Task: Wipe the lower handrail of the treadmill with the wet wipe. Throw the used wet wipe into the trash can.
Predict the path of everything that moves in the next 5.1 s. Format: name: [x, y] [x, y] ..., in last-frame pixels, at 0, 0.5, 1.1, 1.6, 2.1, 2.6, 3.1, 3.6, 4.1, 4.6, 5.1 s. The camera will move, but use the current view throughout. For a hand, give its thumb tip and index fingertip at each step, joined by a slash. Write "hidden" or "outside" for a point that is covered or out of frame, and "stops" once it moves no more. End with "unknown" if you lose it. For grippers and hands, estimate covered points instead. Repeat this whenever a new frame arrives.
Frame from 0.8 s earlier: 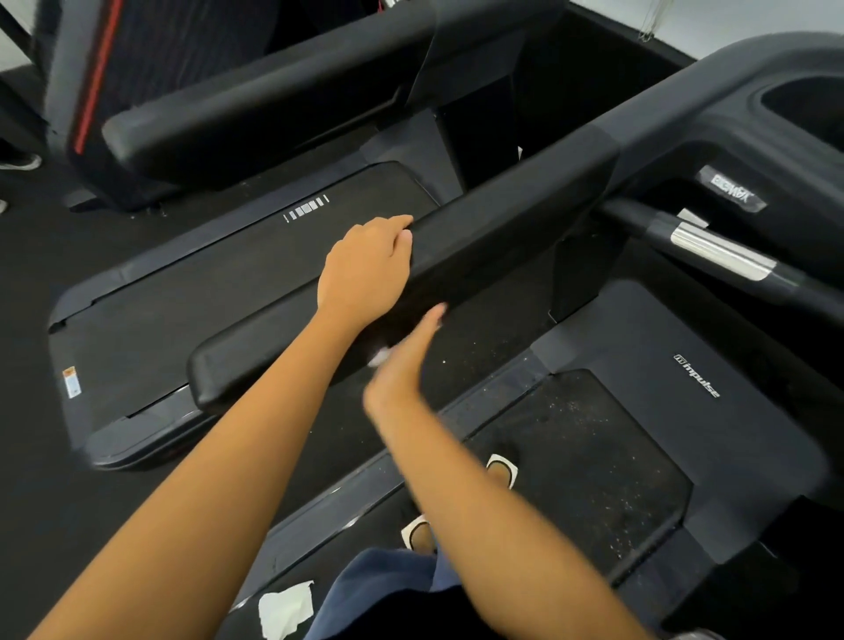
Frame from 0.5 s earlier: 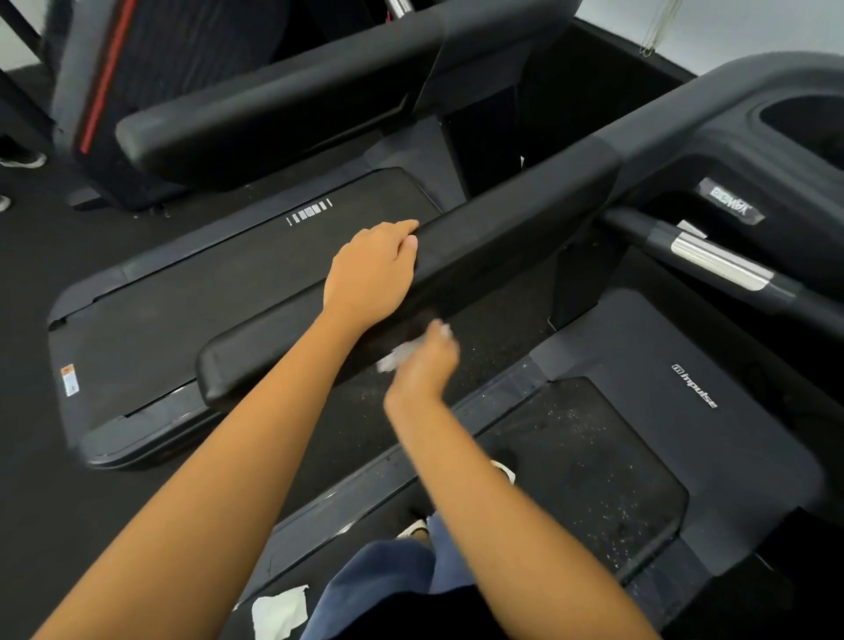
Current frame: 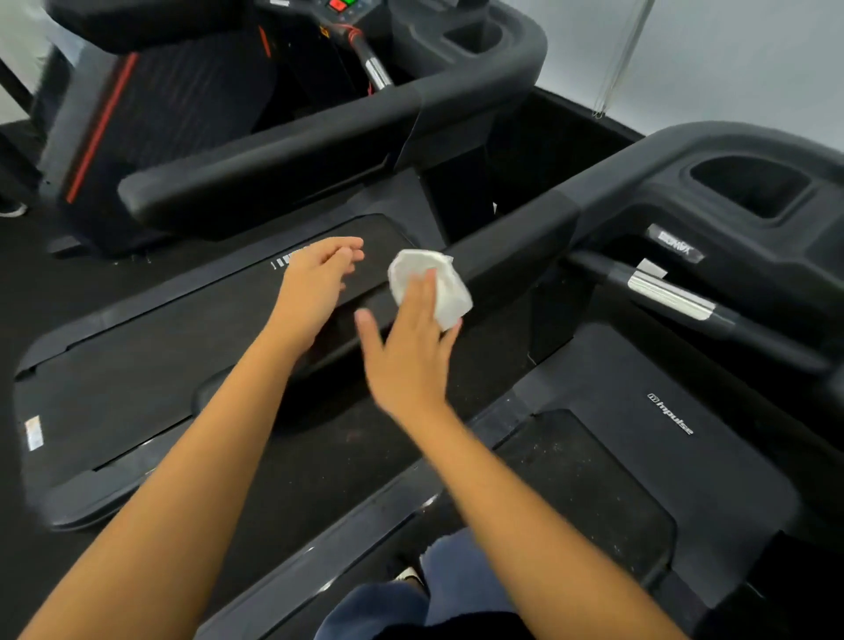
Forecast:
white wet wipe: [430, 284] [366, 295] [332, 309] [388, 327] [641, 223] outside outside outside hidden hidden outside
left hand: [344, 253]/[364, 243] [359, 259]/[371, 283] [331, 281]/[340, 297] [419, 260]/[424, 263] [666, 182]/[681, 189] outside outside outside unknown
right hand: [362, 310]/[425, 268] [328, 379]/[359, 314] [330, 348]/[349, 300] [415, 340]/[394, 321] [703, 205]/[689, 185] outside outside outside unknown

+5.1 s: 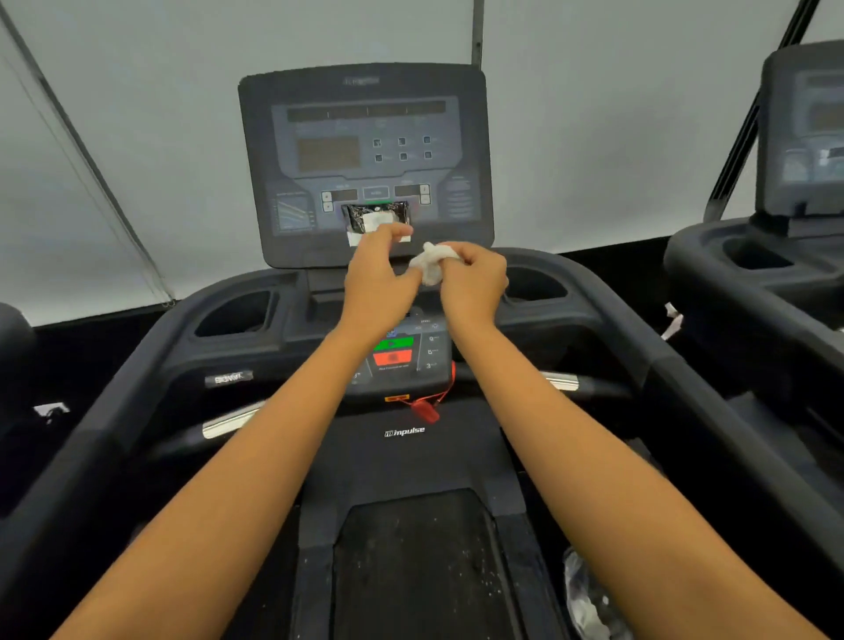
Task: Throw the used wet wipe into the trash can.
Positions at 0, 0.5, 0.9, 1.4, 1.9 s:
white wet wipe: [431, 261] [533, 444] [561, 530] [562, 573] [598, 605]
left hand: [421, 266]/[411, 234] [516, 444]/[528, 439] [539, 523]/[547, 521] [542, 565]/[548, 552] [569, 574]/[575, 556]
right hand: [445, 263]/[430, 249] [542, 454]/[527, 442] [570, 535]/[560, 522] [572, 578]/[571, 565] [616, 616]/[629, 607]

